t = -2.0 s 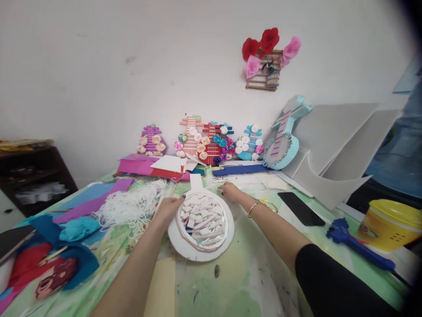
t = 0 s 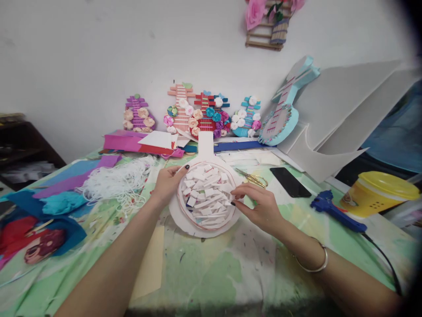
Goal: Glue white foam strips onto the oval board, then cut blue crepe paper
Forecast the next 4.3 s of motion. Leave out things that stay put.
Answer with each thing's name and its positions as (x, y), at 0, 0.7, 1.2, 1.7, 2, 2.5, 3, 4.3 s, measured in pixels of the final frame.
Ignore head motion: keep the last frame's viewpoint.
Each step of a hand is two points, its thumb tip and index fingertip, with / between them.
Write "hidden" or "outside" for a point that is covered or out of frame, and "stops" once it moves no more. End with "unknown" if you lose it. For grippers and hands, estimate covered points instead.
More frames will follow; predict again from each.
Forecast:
white oval board with foam strips: (206, 196) (205, 196) (207, 197) (207, 199) (208, 207) stops
small white foam strip: (231, 198) (218, 210) (214, 211) (214, 211) (218, 206) (227, 204) (237, 220) hidden
left hand: (191, 166)/(191, 170) (190, 169)/(191, 177) (192, 170)/(192, 177) (191, 171)/(192, 180) (194, 180)/(191, 186) (230, 205)/(232, 205) (241, 224)/(242, 217) (219, 196)/(218, 183)
right hand: (238, 199)/(232, 194) (225, 212)/(219, 214) (225, 217)/(215, 219) (223, 217)/(213, 218) (225, 209)/(219, 211) (227, 205)/(234, 195) (249, 219)/(246, 206) unknown

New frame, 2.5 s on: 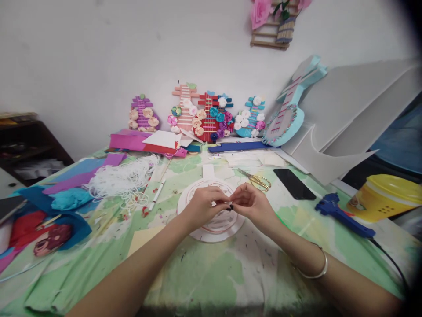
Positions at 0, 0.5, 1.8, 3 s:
blue hot glue gun: (342, 216) (342, 216) hidden (289, 215)
small white foam strip: (229, 204) (239, 221) hidden hidden
left hand: (232, 206)/(234, 206) (242, 226)/(244, 218) (221, 196)/(220, 183) (220, 193)/(217, 183)
right hand: (229, 205)/(236, 196) (251, 220)/(248, 207) unknown

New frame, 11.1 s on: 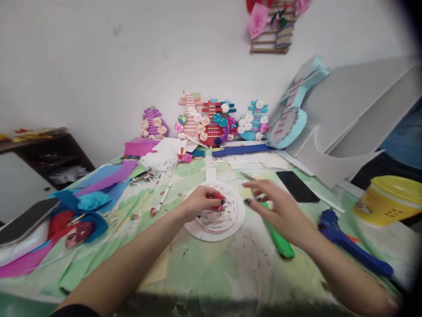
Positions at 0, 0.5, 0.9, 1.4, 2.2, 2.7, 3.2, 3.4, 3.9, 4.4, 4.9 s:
small red paper piece: (218, 197) (220, 202) (220, 203) (219, 201) (224, 200) stops

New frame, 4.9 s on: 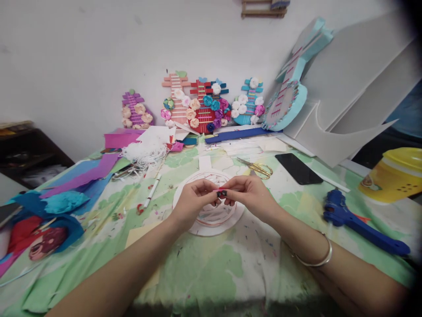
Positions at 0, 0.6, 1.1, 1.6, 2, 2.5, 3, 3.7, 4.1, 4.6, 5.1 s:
small red paper piece: (221, 191) (222, 193) (220, 194) (221, 197) (226, 198) (220, 187) (216, 184) (215, 182) stops
left hand: (223, 193)/(220, 193) (223, 193)/(223, 191) (221, 195)/(218, 190) (224, 202)/(217, 188) (224, 198)/(219, 190) (219, 192)/(215, 187) (214, 186)/(209, 182) (212, 186)/(209, 181) stops
right hand: (220, 193)/(220, 192) (222, 192)/(224, 191) (222, 193)/(221, 191) (223, 194)/(222, 195) (228, 188)/(225, 190) (240, 172)/(241, 174) (255, 186)/(239, 184) (255, 200)/(246, 201) (254, 200)/(251, 205) (223, 212)/(217, 218) (232, 197)/(225, 202)

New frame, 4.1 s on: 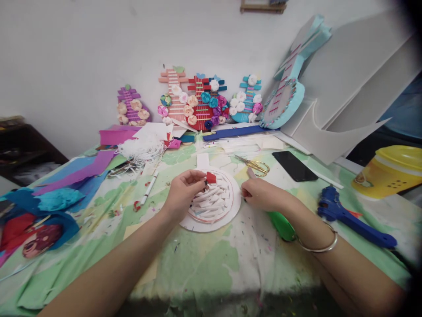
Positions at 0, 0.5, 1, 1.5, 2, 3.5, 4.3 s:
small red paper piece: (211, 178) (209, 176) (210, 177) (216, 185) (216, 187) (222, 190) (222, 189)
left hand: (208, 181)/(205, 177) (207, 180)/(204, 175) (209, 180)/(205, 175) (217, 188)/(214, 183) (217, 188)/(215, 183) (226, 195)/(223, 188) (225, 194)/(219, 191)
right hand: (251, 196)/(247, 201) (220, 208)/(214, 214) (229, 193)/(222, 198) (226, 183)/(221, 185) (225, 185)/(216, 187) (226, 190)/(221, 180) (226, 190)/(219, 181)

